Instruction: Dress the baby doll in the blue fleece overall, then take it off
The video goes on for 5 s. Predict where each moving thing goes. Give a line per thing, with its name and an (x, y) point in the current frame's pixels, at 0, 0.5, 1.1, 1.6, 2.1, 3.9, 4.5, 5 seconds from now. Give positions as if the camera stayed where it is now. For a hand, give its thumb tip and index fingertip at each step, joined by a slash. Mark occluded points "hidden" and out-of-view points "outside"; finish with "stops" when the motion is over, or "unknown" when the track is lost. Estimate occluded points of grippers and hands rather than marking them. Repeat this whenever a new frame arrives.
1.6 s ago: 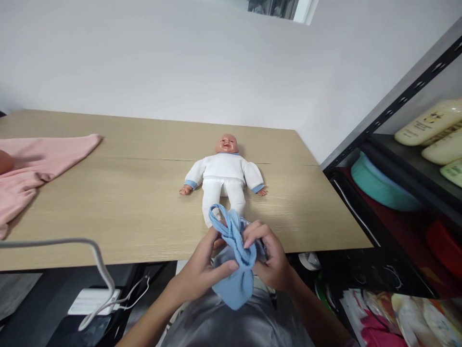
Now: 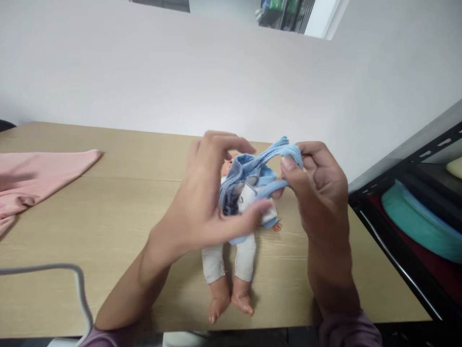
blue fleece overall: (249, 188) (231, 207) (244, 206) (234, 216) (240, 210) (245, 200) (248, 257) (229, 295)
left hand: (272, 201)/(258, 155) (236, 143)/(239, 125) (225, 172)/(223, 151) (236, 193)/(214, 171) unknown
right hand: (283, 159)/(285, 156) (240, 210)/(246, 171) (268, 168)/(261, 167) (256, 203)/(246, 181) (259, 208)/(245, 191) (261, 192)/(245, 182) (250, 256)/(241, 228) (234, 292)/(232, 275)

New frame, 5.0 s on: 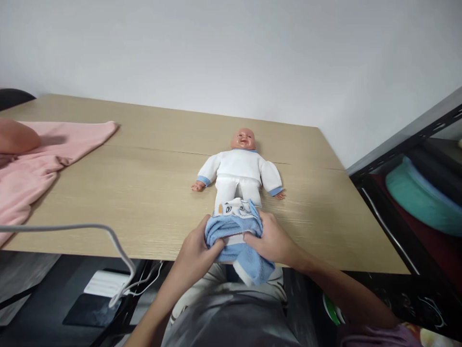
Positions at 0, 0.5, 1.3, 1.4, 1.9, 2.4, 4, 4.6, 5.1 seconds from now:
blue fleece overall: (237, 236) (238, 227) (237, 232) (237, 231) (238, 216) (239, 215) (250, 218) (251, 218) (251, 212)
left hand: (222, 235)/(222, 228) (226, 224)/(223, 220) (226, 230)/(226, 224) (226, 226)/(225, 219) (221, 220)/(225, 211) (217, 212)/(215, 207) (254, 212)/(261, 211) (244, 212)/(259, 210) (248, 207)/(258, 206)
right hand: (241, 234)/(239, 223) (241, 225)/(241, 214) (240, 230)/(239, 211) (240, 230)/(238, 214) (240, 220)/(240, 209) (253, 211)/(253, 204) (265, 229)/(263, 223) (270, 227)/(257, 215) (269, 211)/(260, 212)

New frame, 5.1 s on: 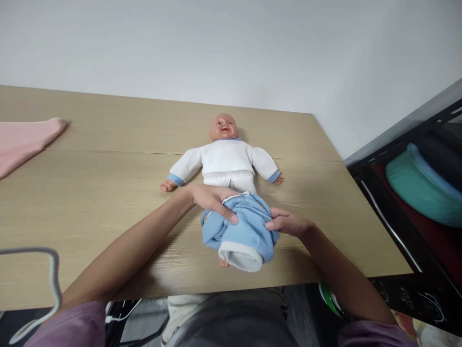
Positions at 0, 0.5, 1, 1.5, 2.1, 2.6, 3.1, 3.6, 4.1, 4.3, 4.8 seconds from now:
blue fleece overall: (242, 229) (240, 226) (245, 238) (255, 245) (245, 239) (242, 232) (242, 230) (240, 217) (233, 206) (230, 205) (229, 203)
left hand: (237, 228)/(250, 221) (218, 244)/(227, 230) (250, 231)/(250, 226) (242, 234)/(251, 220) (246, 233)/(256, 211) (246, 231)/(258, 208) (247, 235)/(249, 212) (215, 216)/(217, 211) (220, 197)/(220, 185) (217, 187)/(216, 174) (215, 181)/(207, 181)

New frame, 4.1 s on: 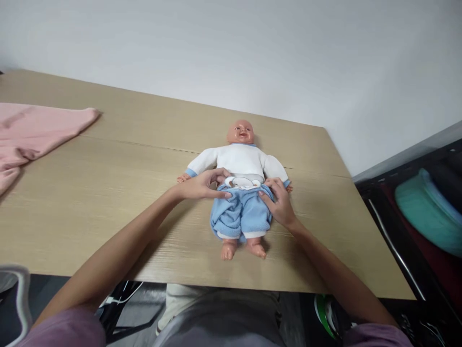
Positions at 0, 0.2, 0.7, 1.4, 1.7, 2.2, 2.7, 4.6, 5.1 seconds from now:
blue fleece overall: (243, 207) (240, 206) (238, 204) (240, 199) stops
left hand: (232, 197)/(232, 186) (231, 188)/(230, 176) (228, 182)/(220, 180) (223, 177)/(221, 178) (222, 170)/(220, 174) (230, 168)/(223, 170) (220, 171)/(218, 173) (221, 174)/(226, 172) unknown
right hand: (260, 191)/(261, 192) (258, 186)/(258, 184) (260, 187)/(262, 189) (263, 187)/(264, 189) (268, 181)/(265, 182) (258, 173)/(260, 177) (268, 179)/(263, 177) unknown

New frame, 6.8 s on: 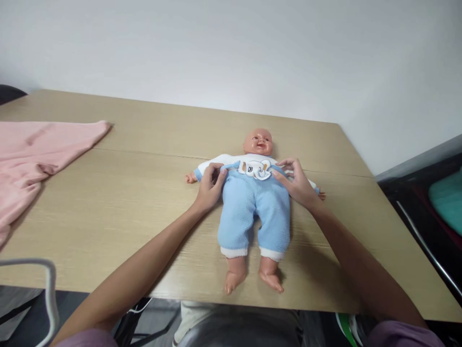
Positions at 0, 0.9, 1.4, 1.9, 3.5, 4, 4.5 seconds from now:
blue fleece overall: (256, 202) (255, 206) (252, 209) (253, 212) (252, 206) (252, 205) (254, 209)
left hand: (228, 169)/(225, 171) (226, 178)/(226, 179) (212, 184)/(211, 180) (213, 179)/(211, 177) (231, 159)/(225, 159) unknown
right hand: (272, 172)/(279, 166) (216, 161)/(206, 153) (238, 165)/(222, 163) (233, 169)/(223, 170) (262, 157)/(264, 164) (265, 156)/(257, 159) (268, 171)/(270, 174)

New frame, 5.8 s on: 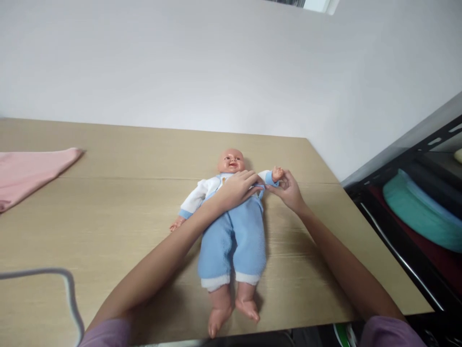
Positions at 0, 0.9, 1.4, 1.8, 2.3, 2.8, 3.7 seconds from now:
left hand: (263, 187)/(261, 186) (256, 184)/(252, 183) (248, 176)/(247, 176) (242, 180)/(246, 176) (243, 181)/(249, 177) (261, 201)/(255, 199) (257, 194)/(254, 193)
right hand: (266, 187)/(274, 177) (266, 189)/(265, 191) unknown

